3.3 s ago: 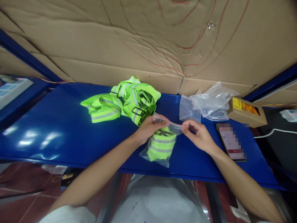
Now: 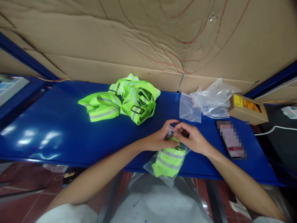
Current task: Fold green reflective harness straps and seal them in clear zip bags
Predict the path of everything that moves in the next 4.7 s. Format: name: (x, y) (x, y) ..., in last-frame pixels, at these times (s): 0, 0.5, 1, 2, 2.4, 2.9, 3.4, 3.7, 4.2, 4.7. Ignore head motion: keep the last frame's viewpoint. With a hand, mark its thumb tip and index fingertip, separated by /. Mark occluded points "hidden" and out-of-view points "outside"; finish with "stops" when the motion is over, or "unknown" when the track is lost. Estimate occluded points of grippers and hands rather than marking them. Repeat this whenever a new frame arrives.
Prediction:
clear zip bag with folded green harness: (169, 157) (170, 160) (169, 161) (175, 132) (174, 128) (172, 126) (173, 125) (173, 124) (173, 120) (212, 98)
left hand: (179, 145)/(179, 123) (179, 146)/(182, 124) (181, 149)/(182, 123) (176, 144)/(179, 126) (172, 138)/(175, 121) (172, 136)/(174, 118) (172, 133)/(174, 116) (170, 132)/(174, 116) (174, 125)/(173, 111) (175, 125)/(177, 115)
right hand: (175, 133)/(176, 135) (174, 133)/(175, 135) (172, 134)/(172, 134) (188, 119)/(186, 119) (195, 114)/(194, 119) (193, 115)/(192, 118) (196, 114)/(194, 114) (198, 111)/(194, 113) (178, 130)/(175, 118) (214, 107)/(208, 99)

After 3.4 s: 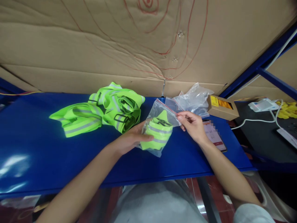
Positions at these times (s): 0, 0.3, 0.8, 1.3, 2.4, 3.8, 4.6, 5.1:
clear zip bag with folded green harness: (158, 129) (158, 129) (158, 125) (190, 101) (42, 107) (42, 111) stops
green reflective harness with black buckles: (79, 119) (79, 119) (79, 119) (79, 119) (79, 119) (76, 115) (121, 134) (154, 147)
bunch of empty clear zip bags: (191, 102) (191, 102) (191, 102) (191, 102) (191, 102) (185, 107) (188, 106) (176, 107)
left hand: (156, 139)/(159, 121) (155, 138)/(158, 121) (158, 130)/(157, 117) (158, 130)/(161, 120) (45, 106)/(36, 107) (81, 116)/(70, 106) unknown
right hand: (177, 117)/(176, 118) (179, 114)/(177, 116) (162, 134)/(160, 123) (191, 110)/(187, 103) (165, 130)/(161, 124) (182, 119)/(178, 116) (198, 110)/(196, 105) (164, 142)/(158, 132)

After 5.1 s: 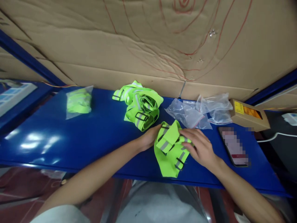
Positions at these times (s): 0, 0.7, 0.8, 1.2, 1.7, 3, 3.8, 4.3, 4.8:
green reflective harness with black buckles: (172, 149) (178, 146) (177, 147) (177, 150) (178, 135) (182, 158) (152, 120) (144, 119) (146, 125)
right hand: (183, 145)/(177, 134) (188, 129)/(182, 130) (189, 129)/(182, 131) (192, 127)/(186, 129) (234, 118)/(224, 120) (179, 139)/(175, 133) (270, 114)/(262, 110) (247, 123)/(251, 118) (257, 115)/(253, 114)

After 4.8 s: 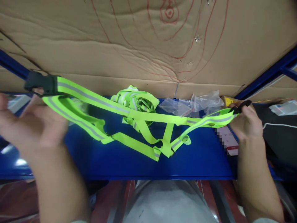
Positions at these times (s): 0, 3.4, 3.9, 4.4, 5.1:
green reflective harness with black buckles: (144, 125) (110, 82) (144, 133) (143, 145) (152, 152)
right hand: (242, 108)/(240, 107) (172, 133)/(173, 124) (194, 147)/(197, 146) (183, 147)/(181, 131) (204, 139)/(202, 141)

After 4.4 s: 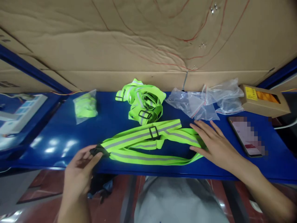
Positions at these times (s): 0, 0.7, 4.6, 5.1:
green reflective harness with black buckles: (151, 142) (161, 150) (87, 134) (140, 137)
left hand: (103, 153)/(95, 147) (99, 152)/(86, 148) unknown
right hand: (194, 145)/(192, 127) (220, 137)/(216, 139) (154, 172)/(152, 168) (193, 144)/(188, 143)

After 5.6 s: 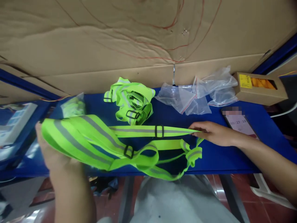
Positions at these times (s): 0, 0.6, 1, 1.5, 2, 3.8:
green reflective harness with black buckles: (125, 146) (127, 144) (132, 146) (128, 140) (132, 138) (138, 136)
left hand: (41, 122)/(61, 123) (77, 144)/(58, 142) (82, 146)/(65, 143) (79, 147)/(62, 150) unknown
right hand: (191, 134)/(189, 135) (190, 149)/(183, 139) (205, 157)/(192, 143) (214, 141)/(196, 136) (232, 137)/(225, 140) (229, 128)/(232, 125)

